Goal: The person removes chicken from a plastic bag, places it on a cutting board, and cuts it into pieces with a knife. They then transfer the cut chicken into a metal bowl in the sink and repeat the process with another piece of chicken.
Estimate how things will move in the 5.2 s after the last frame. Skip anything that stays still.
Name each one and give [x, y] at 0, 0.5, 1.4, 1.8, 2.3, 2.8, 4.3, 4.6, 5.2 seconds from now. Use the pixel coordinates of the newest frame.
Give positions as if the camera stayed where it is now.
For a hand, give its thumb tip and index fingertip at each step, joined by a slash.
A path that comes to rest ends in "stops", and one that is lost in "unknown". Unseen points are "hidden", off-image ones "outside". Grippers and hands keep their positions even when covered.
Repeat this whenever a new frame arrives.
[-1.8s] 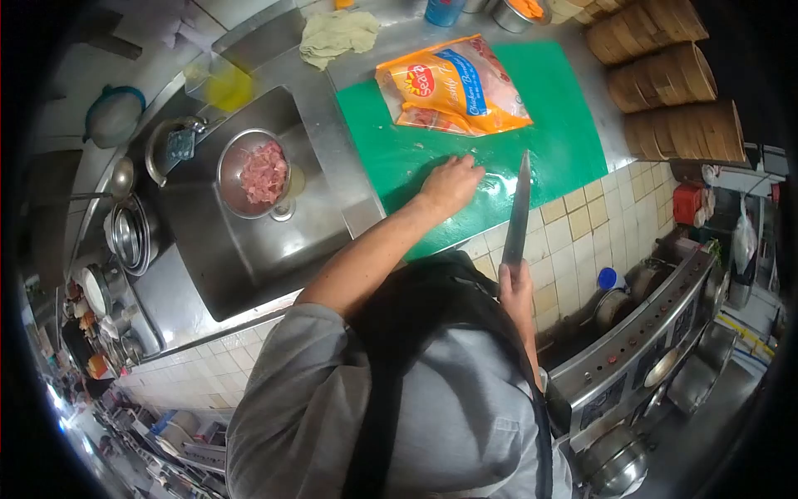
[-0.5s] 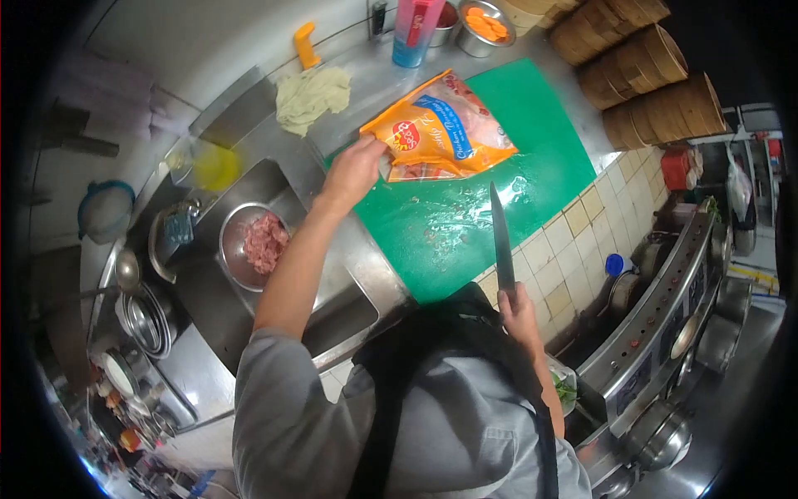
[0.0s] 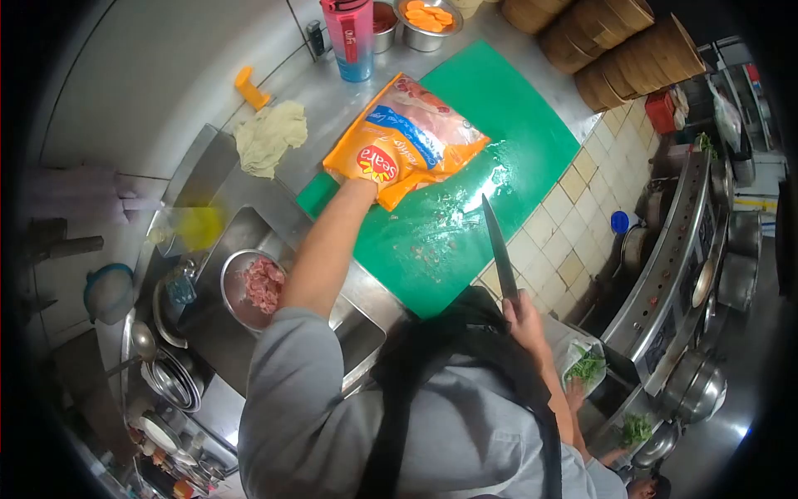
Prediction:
long kitchen knife: [500, 256] [498, 251] [495, 247] [483, 247] [489, 246] [476, 243] [542, 227] [516, 226] [442, 258]
raw chicken piece: hidden hidden [387, 252] [393, 259] [391, 252] [409, 266] [434, 243] [425, 229] [407, 243]
another raw chicken piece: hidden hidden [349, 199] [349, 199] [339, 161] hidden hidden hidden hidden
left hand: [397, 164]/[394, 148] [366, 188]/[359, 178] [368, 266]/[365, 257] [389, 272]/[387, 256] [374, 170]/[356, 162] [405, 266]/[385, 242] [442, 234]/[425, 221] [422, 239]/[408, 230] [394, 262]/[379, 259]
right hand: [506, 304]/[513, 302] [502, 301]/[509, 301] [501, 296]/[509, 295] [494, 296]/[501, 294] [500, 295]/[508, 295] [499, 286]/[508, 282] [561, 268]/[560, 262] [539, 267]/[539, 257] [493, 278]/[491, 267]

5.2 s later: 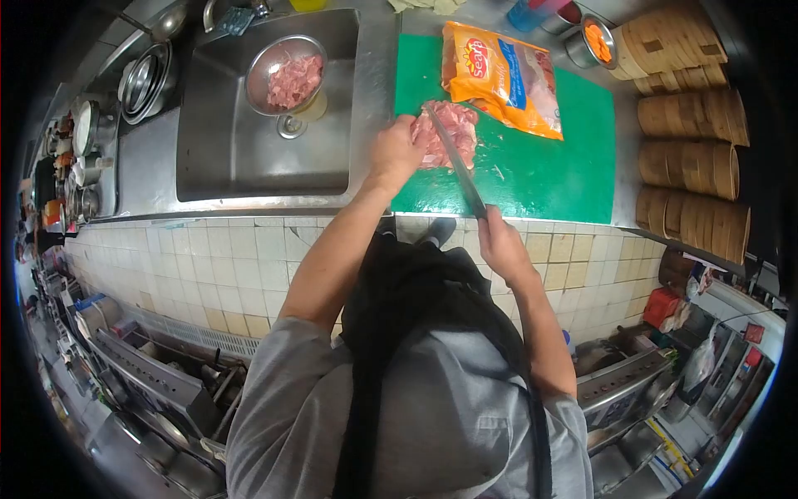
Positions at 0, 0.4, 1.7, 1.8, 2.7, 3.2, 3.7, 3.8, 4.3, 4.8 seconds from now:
long kitchen knife: [460, 168] [425, 125] [514, 183] [514, 190] [466, 192] [467, 209] [458, 213] [456, 211] [455, 218] [478, 212]
raw chicken piece: [445, 135] [439, 130] [434, 158] [440, 159] [442, 158] stops
left hand: [425, 132]/[415, 122] [424, 145]/[423, 133] [449, 141]/[452, 142] [445, 132]/[444, 124] [443, 171]/[435, 133] [442, 169]/[435, 131] [440, 168]/[436, 132] [441, 167]/[437, 133] [438, 158]/[429, 126] [436, 151]/[429, 149]
right hand: [481, 223]/[488, 214] [455, 178]/[459, 167] [517, 231]/[525, 230] [516, 238]/[523, 238] [476, 235]/[477, 246] [472, 249]/[473, 260] [463, 243]/[464, 253] [463, 242]/[465, 253] [463, 255]/[471, 258] [489, 257]/[498, 259]

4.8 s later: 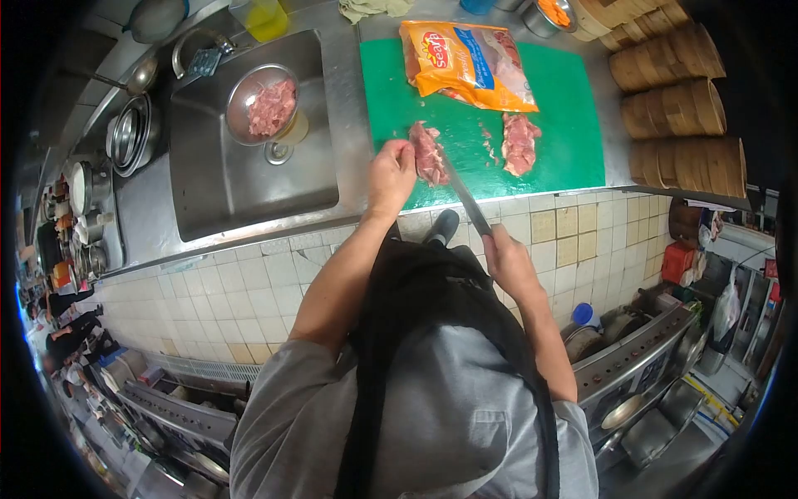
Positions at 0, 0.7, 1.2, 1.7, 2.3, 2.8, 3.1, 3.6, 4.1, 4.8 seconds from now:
long kitchen knife: [466, 197] [498, 197] [499, 196] [488, 177] [462, 172] [470, 185] [451, 159] [481, 176] [478, 162] [489, 171]
raw chicken piece: [428, 155] [430, 149] [411, 156] [443, 147] [440, 146] [437, 141] [437, 143] [424, 147] [424, 147] [402, 134]
left hand: [414, 146]/[408, 146] [429, 149]/[418, 143] [423, 123]/[427, 133] [443, 156]/[438, 131] [434, 155]/[436, 141] [433, 152]/[433, 142] [435, 160]/[438, 150] [425, 147]/[423, 137] [425, 150]/[423, 140] [410, 134]/[406, 125]
right hand: [486, 238]/[495, 240] [510, 241]/[515, 244] [506, 244]/[512, 242] [506, 228]/[512, 226] [490, 222]/[494, 217] [498, 236]/[503, 231] [474, 198]/[477, 193] [499, 223]/[506, 221] [499, 219]/[508, 217] [511, 215]/[516, 213]

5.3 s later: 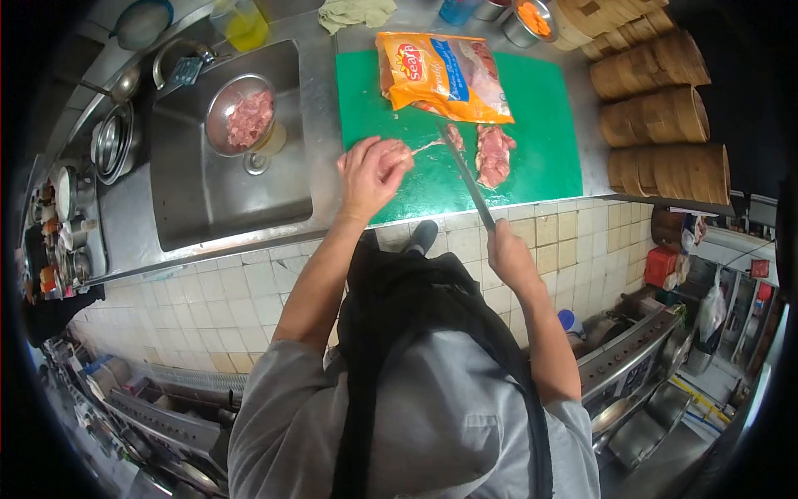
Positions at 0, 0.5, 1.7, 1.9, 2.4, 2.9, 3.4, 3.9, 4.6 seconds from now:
long kitchen knife: [471, 185] [435, 194] [423, 190] [422, 190] [427, 205] [453, 178] [454, 179] [433, 198] [429, 197]
raw chicken piece: [393, 160] [393, 151] [389, 165] [386, 162] [389, 168] [365, 171] [400, 166] [406, 163] [400, 159]
left hand: [397, 161]/[395, 144] [396, 164]/[394, 155] [387, 168]/[385, 156] [388, 169]/[385, 155] [383, 160]/[372, 147] [366, 175]/[360, 169] [400, 159]/[383, 140] [400, 175]/[397, 159] [394, 173]/[393, 159]
right hand: [491, 234]/[500, 234] [465, 243]/[471, 240] [454, 236]/[462, 235] [449, 233]/[456, 231] [453, 253]/[461, 252] [469, 222]/[476, 222] [469, 231]/[479, 227] [458, 247]/[465, 242] [454, 245]/[460, 239]

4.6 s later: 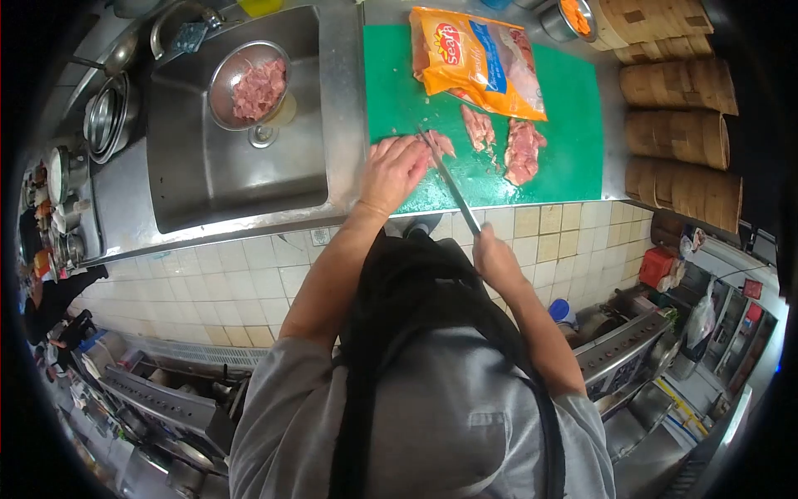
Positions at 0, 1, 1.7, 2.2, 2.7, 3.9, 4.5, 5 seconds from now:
long kitchen knife: [454, 188] [455, 197] [463, 184] [447, 193] [425, 158] [454, 183] [426, 149] [450, 192]
raw chicken piece: [430, 148] [421, 150] [415, 158] [415, 158] [411, 158] [413, 146] [403, 136] [407, 138]
right hand: [476, 241]/[483, 236] [475, 241]/[482, 237] [482, 233]/[492, 232] [469, 241]/[477, 238] [452, 210]/[458, 208] [473, 236]/[483, 233] [453, 200]/[456, 195] [470, 236]/[480, 234]

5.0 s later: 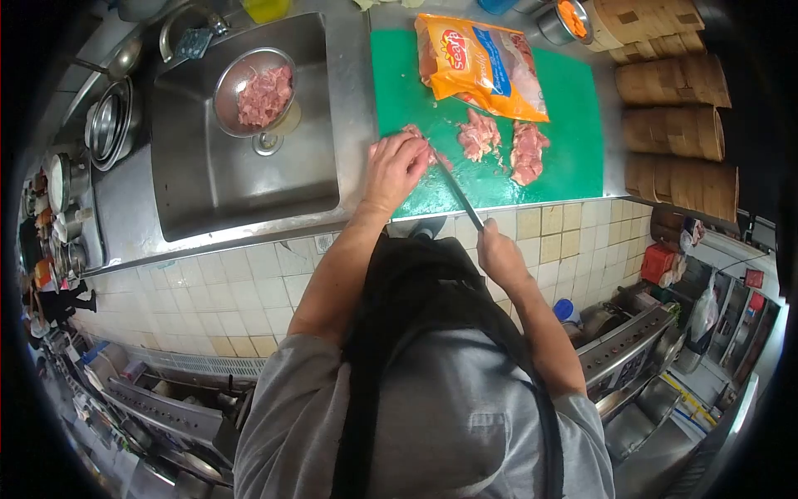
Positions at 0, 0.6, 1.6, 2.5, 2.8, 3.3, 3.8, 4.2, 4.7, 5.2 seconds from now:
long kitchen knife: [459, 193] [449, 188] [448, 183] [540, 212] [556, 218] [544, 205] [535, 192] [513, 177] [531, 193] [567, 234]
raw chicken piece: [418, 141] [413, 142] [426, 158] [484, 151] [494, 158] [469, 138] [438, 115] [268, 81] hidden hidden
left hand: [426, 156]/[423, 141] [419, 161]/[417, 147] [415, 158]/[416, 151] [475, 173]/[481, 135] [508, 172]/[517, 134] [501, 172]/[497, 158] [447, 93]/[447, 100] [267, 61]/[269, 65] [342, 34]/[341, 34] [533, 161]/[553, 149]
right hand: [480, 236]/[490, 234] [468, 233]/[477, 231] [472, 225]/[481, 224] [533, 260]/[537, 261] [548, 262]/[552, 266] [539, 250]/[542, 254] [519, 235]/[521, 239] [498, 224]/[499, 227] [514, 235]/[516, 238] [549, 270]/[550, 276]

